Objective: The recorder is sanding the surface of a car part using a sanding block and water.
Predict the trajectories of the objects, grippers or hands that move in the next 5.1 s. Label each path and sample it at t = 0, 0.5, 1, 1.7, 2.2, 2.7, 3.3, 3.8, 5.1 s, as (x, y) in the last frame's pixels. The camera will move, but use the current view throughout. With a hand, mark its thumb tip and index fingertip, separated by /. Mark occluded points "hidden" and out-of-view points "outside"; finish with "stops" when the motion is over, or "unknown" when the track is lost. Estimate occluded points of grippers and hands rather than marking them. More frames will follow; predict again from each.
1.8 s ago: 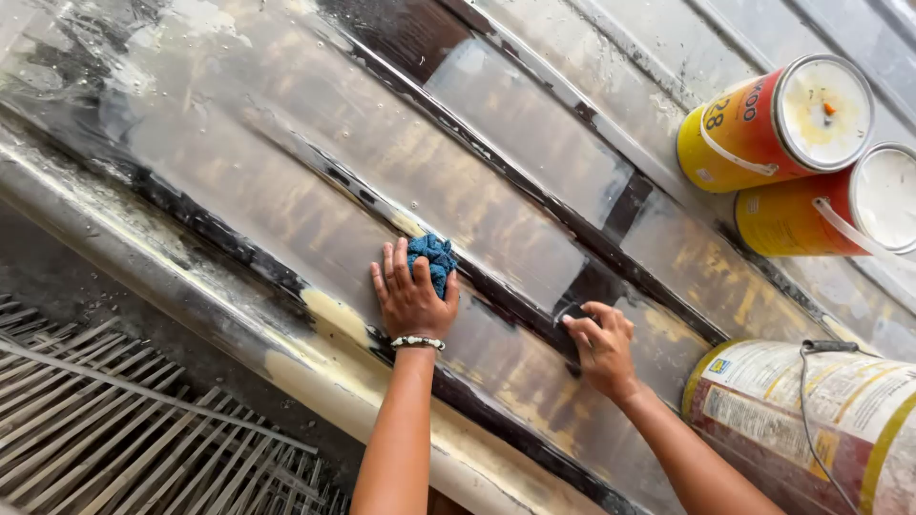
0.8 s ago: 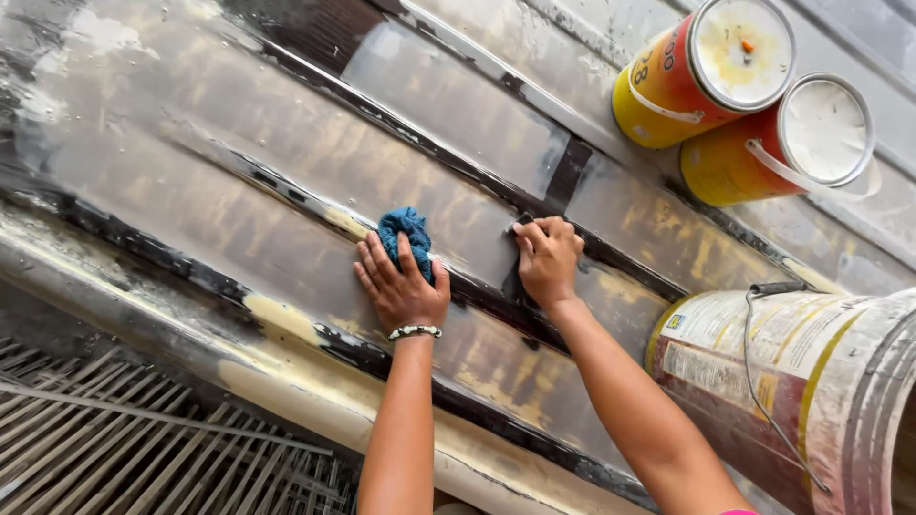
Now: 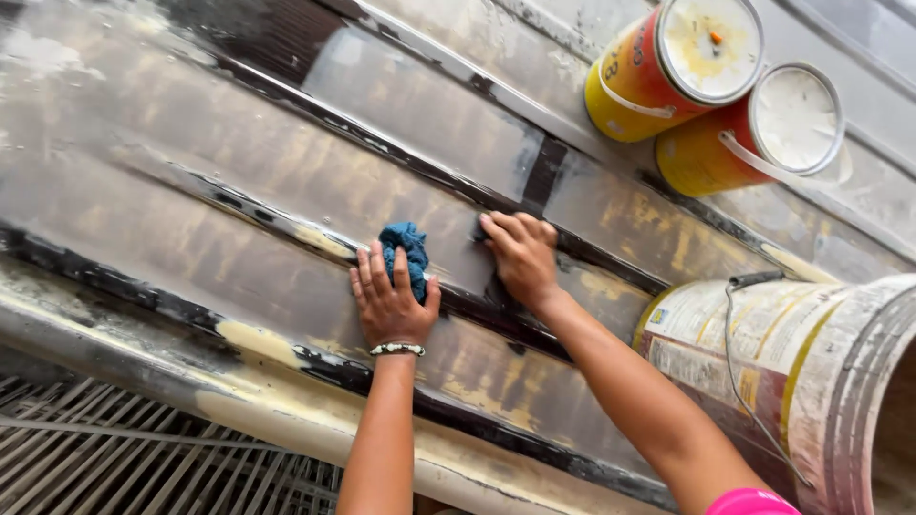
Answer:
blue cloth rag: (405, 253) (404, 254) (403, 250) (402, 251) (399, 250) (457, 261) (706, 323) (610, 286) (447, 286)
black sanding block: (485, 230) (533, 255) (533, 255) (533, 255) (533, 255) (533, 255) (533, 255) hidden (544, 317)
left hand: (432, 274)/(398, 247) (430, 274)/(396, 245) (431, 269)/(396, 243) (429, 270)/(395, 242) (425, 269)/(392, 241) (466, 259)/(444, 260) (725, 350)/(695, 308) (647, 290)/(604, 280) (460, 285)/(439, 271)
right hand: (492, 248)/(486, 222) (568, 282)/(565, 259) (557, 315)/(596, 282) (557, 316)/(588, 280) (624, 379)/(620, 361) (865, 326)/(833, 318) (889, 377)/(825, 382) (685, 355)/(683, 334) (541, 330)/(542, 314)

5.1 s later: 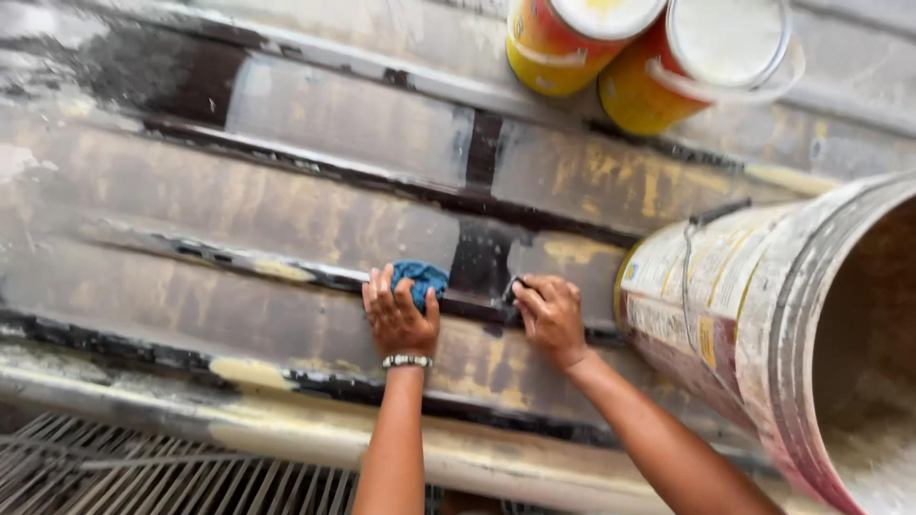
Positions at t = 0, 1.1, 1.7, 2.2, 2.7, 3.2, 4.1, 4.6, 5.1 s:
blue cloth rag: (418, 282) (432, 286) (429, 276) (431, 283) (436, 281) (432, 279) (399, 271) (408, 271) (406, 266)
black sanding block: (515, 290) (489, 270) (473, 276) (511, 292) (508, 257) (538, 245) (529, 248) (471, 207) (449, 198)
left hand: (430, 278)/(407, 270) (447, 294)/(419, 271) (444, 291)/(417, 269) (446, 292)/(418, 270) (447, 291)/(422, 267) (446, 288)/(419, 265) (409, 279)/(370, 247) (419, 279)/(380, 249) (418, 275)/(378, 247)
right hand: (516, 303)/(514, 288) (494, 279)/(491, 269) (495, 291)/(485, 284) (510, 299)/(504, 297) (511, 263)/(505, 258) (533, 258)/(526, 252) (531, 257)/(527, 239) (467, 212)/(467, 206) (452, 201)/(455, 200)

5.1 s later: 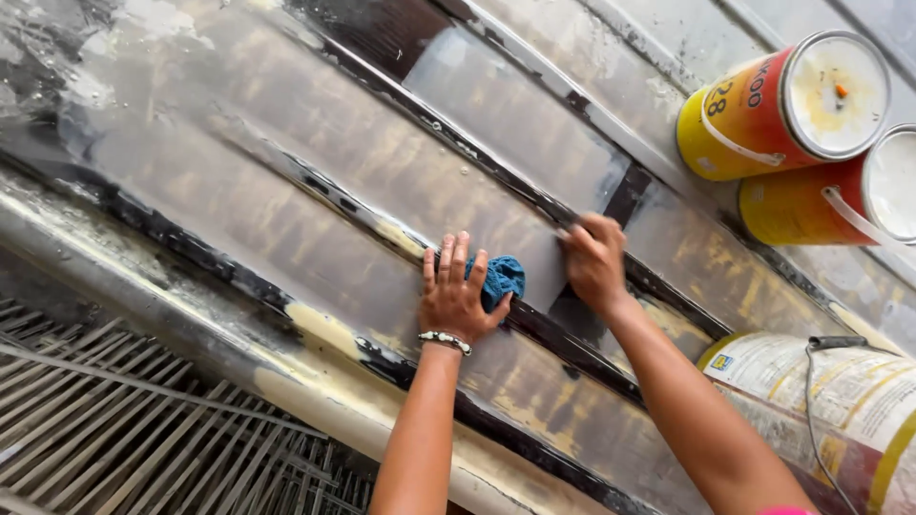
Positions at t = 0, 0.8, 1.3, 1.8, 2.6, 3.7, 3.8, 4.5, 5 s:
black sanding block: (568, 233) (567, 236) (546, 212) (589, 253) (558, 257) (560, 266) (565, 269) (562, 290) (577, 285)
right hand: (564, 236)/(570, 237) (557, 236)/(564, 236) (537, 222)/(545, 221) (585, 271)/(585, 259) (555, 264)/(560, 257) (574, 271)/(577, 261) (587, 274)/(591, 266) (575, 287)/(577, 281) (582, 291)/(585, 267)

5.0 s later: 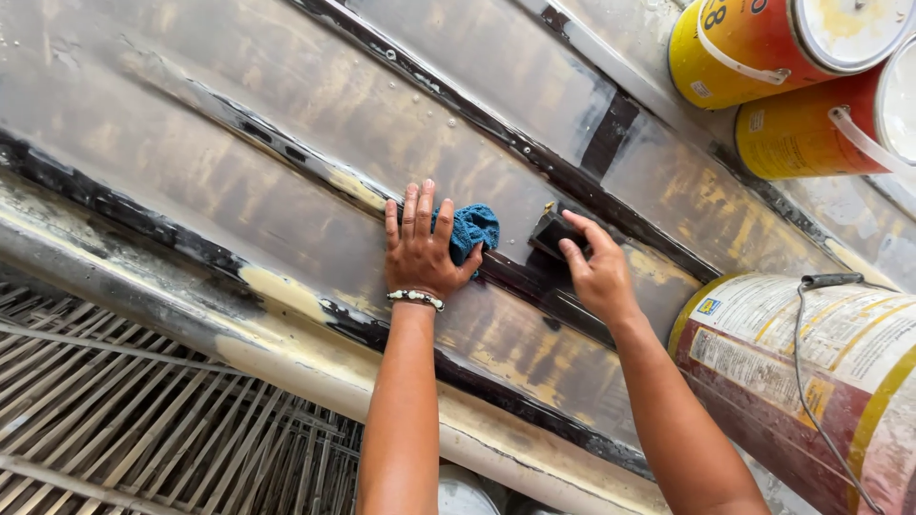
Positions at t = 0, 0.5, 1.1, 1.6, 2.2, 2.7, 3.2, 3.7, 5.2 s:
black sanding block: (557, 236) (554, 235) (561, 292) (553, 298) (554, 297) (555, 305) (550, 304) (563, 305) (528, 300)
left hand: (478, 241)/(448, 201) (478, 240)/(448, 200) (479, 240)/(449, 201) (480, 238)/(449, 199) (480, 238)/(448, 199) (480, 238)/(448, 199) (480, 239)/(448, 200) (479, 238)/(447, 199) (514, 298)/(516, 278)
right hand: (562, 243)/(566, 217) (546, 257)/(560, 229) (555, 311)/(568, 285) (547, 323)/(560, 304) (549, 323)/(564, 301) (550, 327)/(566, 300) (548, 327)/(557, 308) (560, 323)/(576, 298) (548, 308)/(551, 289)

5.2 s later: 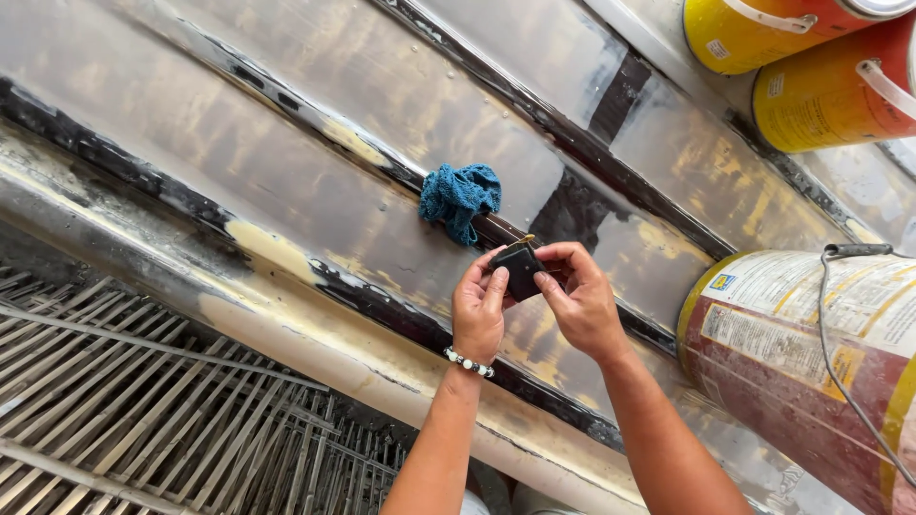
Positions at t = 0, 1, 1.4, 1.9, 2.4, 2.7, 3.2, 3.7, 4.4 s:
blue cloth rag: (459, 199) (459, 199) (459, 199) (466, 194) (424, 171) (427, 162) (427, 161) (436, 175) (431, 163)
black sanding block: (517, 270) (518, 268) (522, 276) (549, 219) (535, 221) (533, 212) (561, 158) (549, 212) (571, 216)
left hand: (502, 269)/(505, 250) (520, 274)/(502, 249) (510, 283)/(503, 271) (483, 215)/(459, 167) (429, 179)/(407, 154) stops
right hand: (536, 277)/(539, 258) (523, 307)/(529, 276) (516, 299)/(536, 285) (539, 238)/(552, 214) (537, 234)/(537, 222) (530, 223)/(533, 216) (551, 169)/(555, 183) (551, 222)/(546, 212) (585, 232)/(571, 220)

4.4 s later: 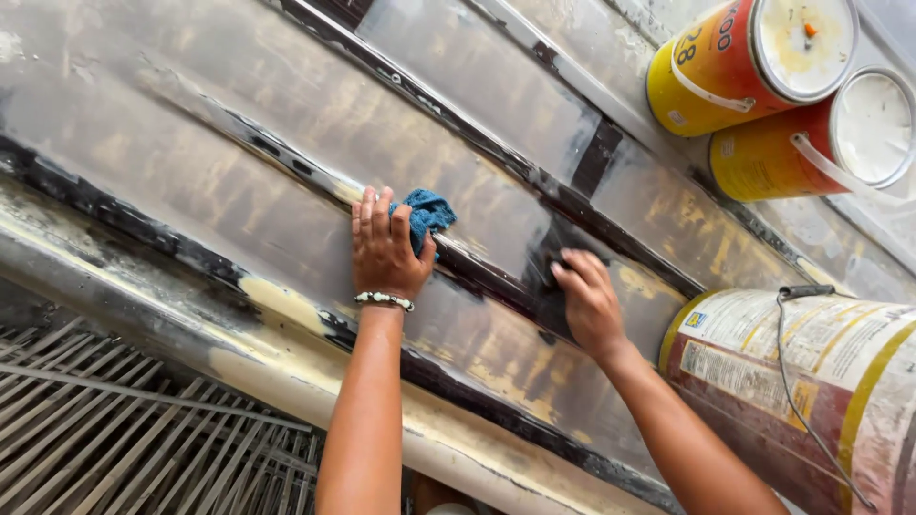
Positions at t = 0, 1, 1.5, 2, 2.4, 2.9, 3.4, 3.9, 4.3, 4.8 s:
blue cloth rag: (425, 216) (420, 215) (361, 208) (345, 180) (339, 189) (329, 180) (328, 183) (321, 179) (334, 182) (332, 179)
black sanding block: (555, 265) (527, 273) (525, 264) (476, 229) (375, 164) (344, 143) (236, 81) (188, 49) (327, 146) (286, 110)
left hand: (427, 230)/(405, 207) (426, 231)/(403, 207) (365, 226)/(343, 195) (337, 193)/(305, 170) (328, 183)/(291, 161) (331, 185)/(287, 152) (324, 182)/(279, 151) (319, 181)/(277, 147) (325, 185)/(292, 164) (326, 185)/(289, 166)
right hand: (568, 279)/(555, 268) (521, 279)/(516, 271) (520, 277)/(519, 268) (472, 249)/(465, 243) (373, 188)/(365, 174) (348, 176)/(339, 152) (257, 100)/(226, 75) (201, 65)/(179, 50) (344, 169)/(327, 150) (299, 129)/(281, 111)

